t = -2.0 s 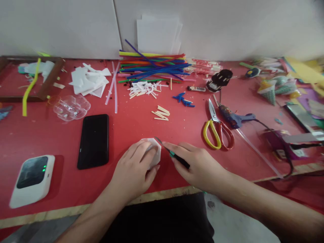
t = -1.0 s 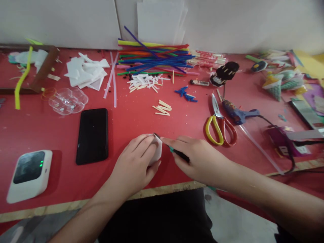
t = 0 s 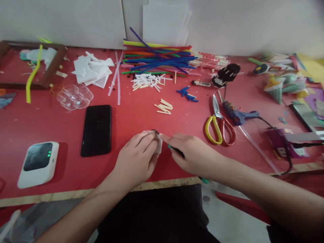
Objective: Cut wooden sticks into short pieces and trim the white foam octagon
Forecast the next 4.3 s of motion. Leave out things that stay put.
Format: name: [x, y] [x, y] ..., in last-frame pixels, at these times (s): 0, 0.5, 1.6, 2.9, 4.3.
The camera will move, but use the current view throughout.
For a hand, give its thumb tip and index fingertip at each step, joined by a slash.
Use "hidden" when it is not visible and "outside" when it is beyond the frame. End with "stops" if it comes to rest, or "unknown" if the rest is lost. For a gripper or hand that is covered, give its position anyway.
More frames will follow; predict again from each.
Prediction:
white foam octagon: [151, 144] [151, 144] [149, 147] [148, 137] [139, 127]
green and black utility knife: [181, 153] [185, 158] [205, 149] [202, 144] [205, 132]
left hand: [155, 153]/[161, 140] [156, 152]/[160, 140] [155, 154]/[149, 133] [155, 149]/[139, 126] [137, 133]/[121, 116]
right hand: [173, 149]/[159, 137] [177, 154]/[161, 141] [195, 129]/[190, 127] [200, 146]/[202, 139] [169, 127]/[163, 136]

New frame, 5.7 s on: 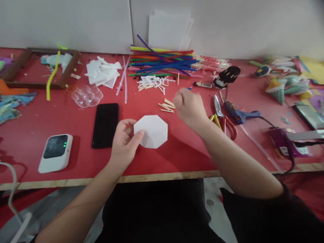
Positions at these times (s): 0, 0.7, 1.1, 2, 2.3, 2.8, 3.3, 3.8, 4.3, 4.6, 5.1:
white foam octagon: [151, 131] [153, 123] [155, 122] [158, 126] [158, 128] [152, 123] [156, 123] [157, 122] [156, 121] [152, 133] [153, 140]
green and black utility knife: [205, 125] [205, 125] [205, 125] [205, 125] [205, 125] [205, 125] [205, 125] [205, 125] [205, 125] [205, 125] [209, 136]
left hand: [142, 129]/[135, 124] [144, 128]/[139, 116] [147, 129]/[140, 113] [160, 145]/[142, 116] [161, 149]/[142, 121] [160, 144]/[136, 120] [157, 144]/[139, 113] [157, 144]/[138, 113] [155, 142]/[137, 113] [152, 147]/[140, 125] [158, 157]/[152, 134]
right hand: [177, 95]/[175, 102] [172, 112]/[168, 124] [170, 120]/[169, 129] [176, 119]/[174, 128] [177, 120]/[175, 130] [169, 141]/[170, 104] [165, 144]/[166, 105] [164, 141]/[169, 106] [164, 138]/[168, 110] [183, 133]/[187, 121] [207, 139]/[207, 126]

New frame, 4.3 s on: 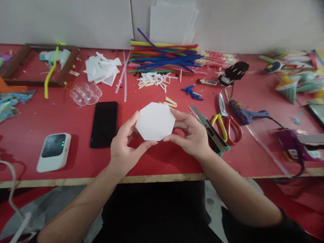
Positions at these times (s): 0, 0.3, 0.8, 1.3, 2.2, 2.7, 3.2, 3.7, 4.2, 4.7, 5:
white foam octagon: [155, 122] [151, 133] [152, 140] [155, 144] [156, 143] [156, 143] [156, 143] [156, 144] [156, 146] [123, 98] [136, 76]
green and black utility knife: [209, 127] [209, 127] [212, 138] [194, 147] [185, 150] [184, 147] [184, 147] [195, 158] [207, 145] [212, 143] [216, 143]
thin white foam strip: hidden hidden hidden hidden hidden hidden hidden hidden [176, 140] [169, 98] [164, 72]
left hand: [155, 143]/[136, 113] [151, 148]/[140, 125] [157, 158]/[152, 134] [164, 156]/[164, 143] [161, 151]/[163, 140] [161, 151]/[165, 141] [161, 150]/[165, 140] [162, 152]/[165, 142] [163, 159]/[164, 139] [95, 88]/[129, 87] [116, 66]/[144, 60]
right hand: [164, 139]/[168, 109] [185, 134]/[189, 121] [210, 140]/[210, 126] [186, 148]/[180, 135] [180, 148]/[166, 136] [179, 145]/[165, 136] [179, 145]/[165, 137] [189, 155]/[172, 144] [200, 138]/[196, 126] [174, 129]/[173, 131] [162, 80]/[159, 83]

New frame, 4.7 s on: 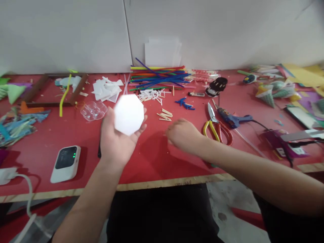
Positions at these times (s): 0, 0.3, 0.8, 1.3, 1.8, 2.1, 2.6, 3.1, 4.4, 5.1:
white foam octagon: [129, 114] [137, 97] [145, 116] [146, 116] [145, 114] [141, 115] [147, 110] [150, 112] [141, 109] [151, 113]
thin white foam strip: [164, 111] [159, 91] hidden hidden hidden hidden hidden hidden hidden hidden
left hand: [111, 109]/[132, 106] [122, 91]/[142, 85] [133, 113]/[144, 102] [145, 109]/[143, 107] [149, 118]/[148, 119] [140, 119]/[150, 123] [148, 111]/[143, 104] [153, 115]/[147, 109] [142, 109]/[137, 104] [150, 114]/[137, 101]
right hand: [171, 136]/[171, 139] [158, 97]/[155, 99] [144, 134]/[163, 97] [147, 131]/[170, 96] [161, 116]/[158, 113] [157, 114]/[155, 122] [160, 111]/[158, 116] [162, 116]/[158, 117] [158, 115]/[159, 117] [165, 112]/[162, 105]

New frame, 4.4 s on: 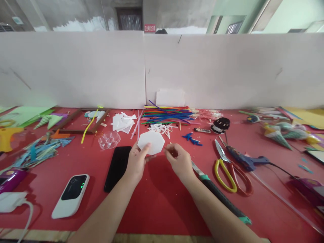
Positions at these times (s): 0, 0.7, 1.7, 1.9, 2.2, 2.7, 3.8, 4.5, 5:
white foam octagon: [151, 142] [159, 147] [162, 139] [164, 138] [163, 139] [155, 143] [156, 149] [157, 143] [158, 144]
left hand: [152, 143]/[147, 137] [158, 148]/[147, 135] [159, 149]/[149, 133] [162, 152]/[149, 132] [164, 155]/[148, 132] [164, 156]/[143, 131] [167, 162]/[142, 139] [166, 159]/[141, 134] [165, 160]/[145, 135]
right hand: [166, 150]/[166, 152] [172, 148]/[170, 141] [174, 143]/[171, 144] [177, 143]/[173, 143] [176, 144]/[171, 145] [166, 152]/[163, 159] [171, 157]/[166, 160] [168, 150]/[167, 160] [178, 144]/[170, 155]

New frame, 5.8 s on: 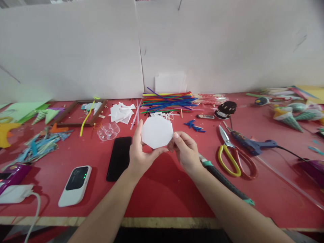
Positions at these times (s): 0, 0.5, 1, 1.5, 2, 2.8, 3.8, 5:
white foam octagon: [157, 132] [156, 136] [162, 156] [160, 178] [162, 180] [164, 179] stops
green and black utility knife: [218, 175] [218, 175] [218, 175] [215, 172] [201, 178] [200, 181] [195, 186] [195, 181]
left hand: [168, 149]/[141, 120] [171, 156]/[142, 127] [160, 151]/[161, 141] [153, 169]/[148, 163] [169, 189]/[170, 173] [172, 188]/[172, 175] [172, 187]/[172, 172] [171, 188]/[172, 172]
right hand: [175, 134]/[171, 141] [174, 133]/[170, 142] [168, 140]/[167, 143] [204, 164]/[200, 159] [192, 171]/[184, 167] [189, 175]/[177, 165] [194, 190]/[172, 173] [184, 178]/[171, 168]

